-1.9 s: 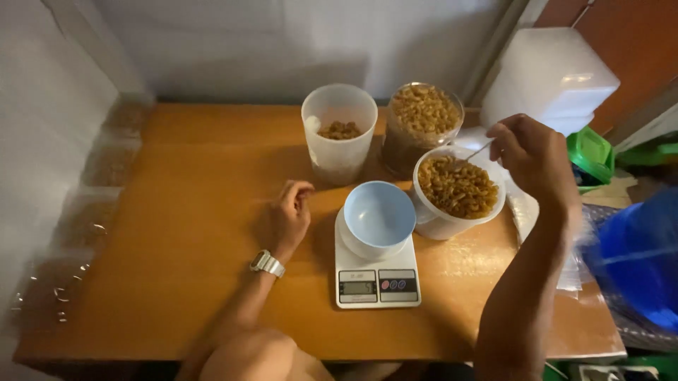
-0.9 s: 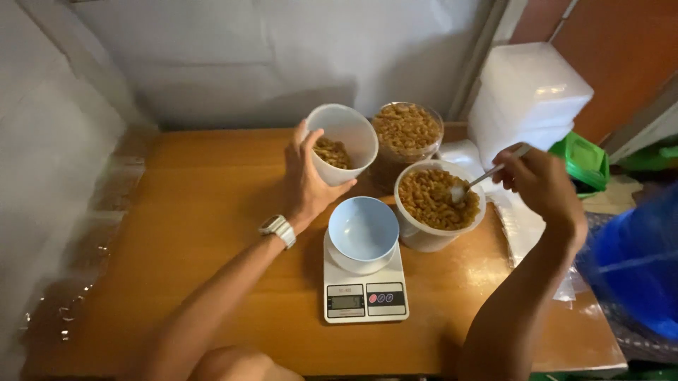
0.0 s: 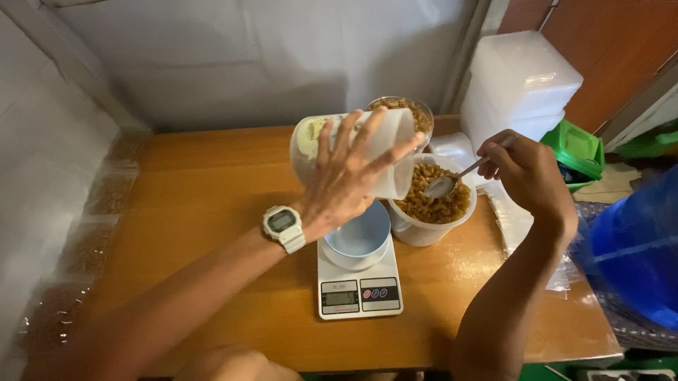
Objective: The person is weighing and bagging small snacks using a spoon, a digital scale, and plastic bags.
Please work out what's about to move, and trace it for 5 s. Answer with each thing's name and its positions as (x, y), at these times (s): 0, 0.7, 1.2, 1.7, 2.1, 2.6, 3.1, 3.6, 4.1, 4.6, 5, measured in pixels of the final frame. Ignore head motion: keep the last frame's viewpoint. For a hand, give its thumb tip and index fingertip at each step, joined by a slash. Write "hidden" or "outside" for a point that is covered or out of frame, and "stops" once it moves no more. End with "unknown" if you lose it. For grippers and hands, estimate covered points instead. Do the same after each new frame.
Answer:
metal spoon: (466, 171) (483, 171) (486, 169) (491, 166) (492, 167) (500, 167) (497, 167) (503, 165) (500, 148) (462, 149) (485, 161)
tall translucent plastic container: (353, 155) (381, 149) (375, 147) (366, 144) (380, 147) (397, 148) (367, 146) (354, 144) (296, 153) stops
left hand: (377, 188)/(414, 136) (369, 158)/(466, 148) (371, 155)/(462, 148) (366, 157)/(450, 147) (377, 158)/(466, 152) (395, 158)/(486, 155) (372, 158)/(450, 146) (374, 188)/(384, 125) (317, 169)/(256, 121) (321, 171)/(256, 130) (257, 184)/(243, 168)
right hand: (489, 149)/(478, 164) (505, 150)/(492, 165) (516, 147)/(501, 159) (519, 147)/(505, 160) (521, 150)/(507, 161) (530, 147)/(513, 162) (525, 149)/(512, 160) (531, 149)/(516, 161) (532, 131)/(518, 140) (490, 130)/(478, 135) (515, 140)/(507, 146)

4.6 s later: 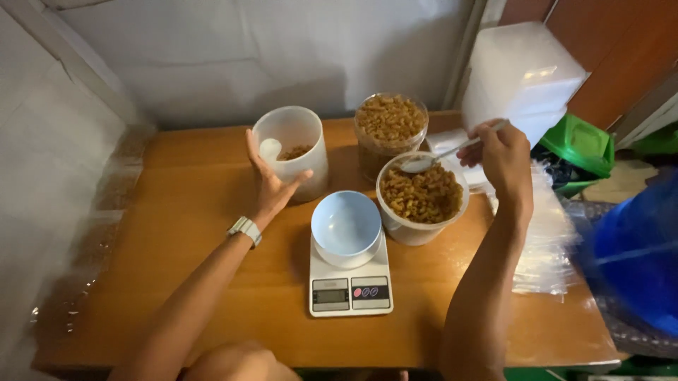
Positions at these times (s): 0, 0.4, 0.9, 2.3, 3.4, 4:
metal spoon: (451, 150) (477, 162) (446, 159) (452, 161) (436, 143) (484, 158)
left hand: (312, 171)/(247, 132) (248, 184)/(236, 168) (262, 217)/(262, 207) (274, 222)/(275, 213) (278, 222)/(281, 214) (278, 222)/(281, 214)
right hand: (480, 132)/(468, 136) (507, 142)/(499, 147) (469, 129)/(460, 145) (468, 134)/(460, 153) (458, 123)/(450, 134) (512, 139)/(501, 154)

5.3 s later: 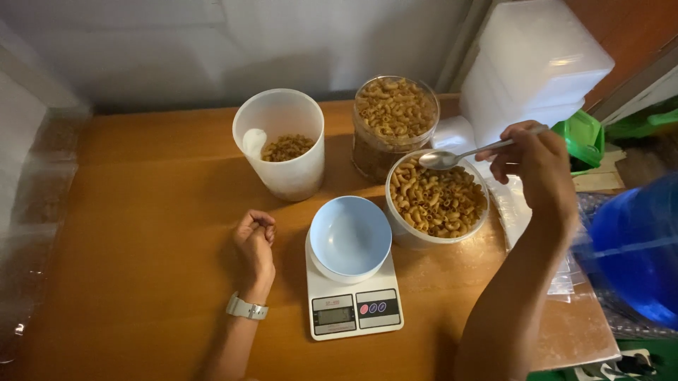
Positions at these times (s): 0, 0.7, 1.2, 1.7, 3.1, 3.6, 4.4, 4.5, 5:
metal spoon: (479, 150) (469, 148) (463, 155) (452, 158) (508, 171) (488, 165) (450, 163) (462, 157) (482, 161)
right hand: (512, 133)/(504, 140) (499, 128)/(494, 140) (493, 134)/(490, 142) (478, 133)/(471, 144) (545, 146)/(537, 158) (512, 139)/(505, 155) (475, 132)/(468, 149) (494, 127)/(486, 148) (510, 135)/(501, 153)

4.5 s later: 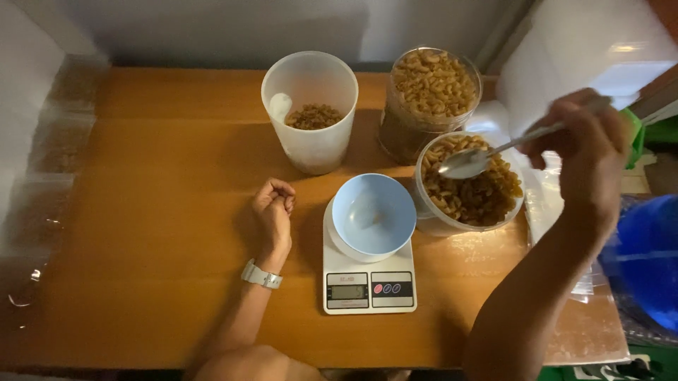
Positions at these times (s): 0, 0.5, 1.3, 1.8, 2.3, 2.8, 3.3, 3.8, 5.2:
metal spoon: (515, 142) (534, 149) (516, 146) (521, 151) (511, 150) (524, 143) (556, 153) (533, 150) (496, 141)
right hand: (559, 111)/(546, 133) (572, 122)/(558, 141) (555, 116)/(540, 133) (549, 121)/(539, 138) (545, 120)/(537, 136) (566, 113)/(552, 131) (594, 128)/(574, 145) (572, 128)/(561, 141) (534, 112)/(523, 127)

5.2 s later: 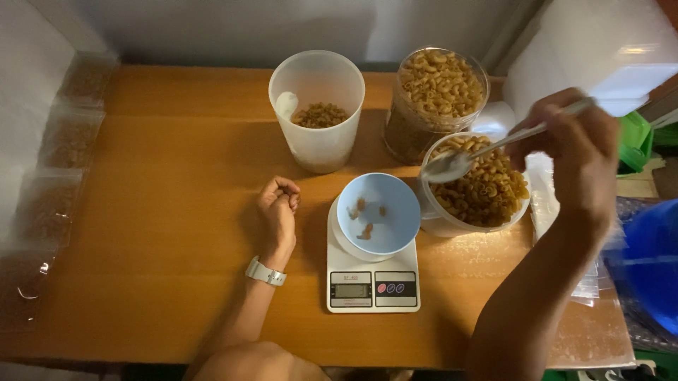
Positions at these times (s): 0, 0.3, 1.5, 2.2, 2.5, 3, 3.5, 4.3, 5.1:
metal spoon: (502, 142) (557, 142) (519, 145) (565, 146) (539, 142) (547, 141) (537, 141) (549, 144) (523, 142)
right hand: (541, 114)/(529, 128) (607, 113)/(591, 134) (559, 114)/(541, 134) (605, 119)/(582, 138) (570, 117)/(555, 132) (587, 117)/(576, 134) (572, 117)/(558, 133) (584, 117)/(568, 131) (559, 114)/(547, 132)

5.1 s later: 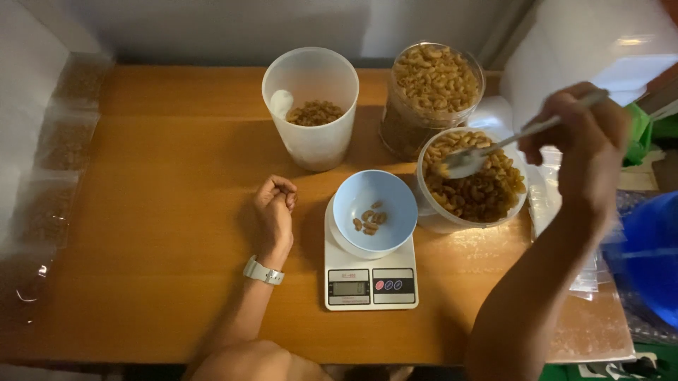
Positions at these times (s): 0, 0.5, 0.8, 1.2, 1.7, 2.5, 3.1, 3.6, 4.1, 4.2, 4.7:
metal spoon: (517, 137) (547, 134) (525, 133) (528, 136) (520, 137) (532, 136) (528, 135) (492, 137) (538, 138) (531, 140) (522, 135)
right hand: (552, 107)/(541, 126) (590, 106)/(578, 122) (556, 114)/(543, 125) (566, 114)/(551, 127) (563, 110)/(548, 127) (563, 121)/(552, 130) (564, 116)/(552, 128) (522, 107)/(509, 126) (575, 113)/(561, 132) (560, 115)/(545, 130) (551, 113)/(539, 127)

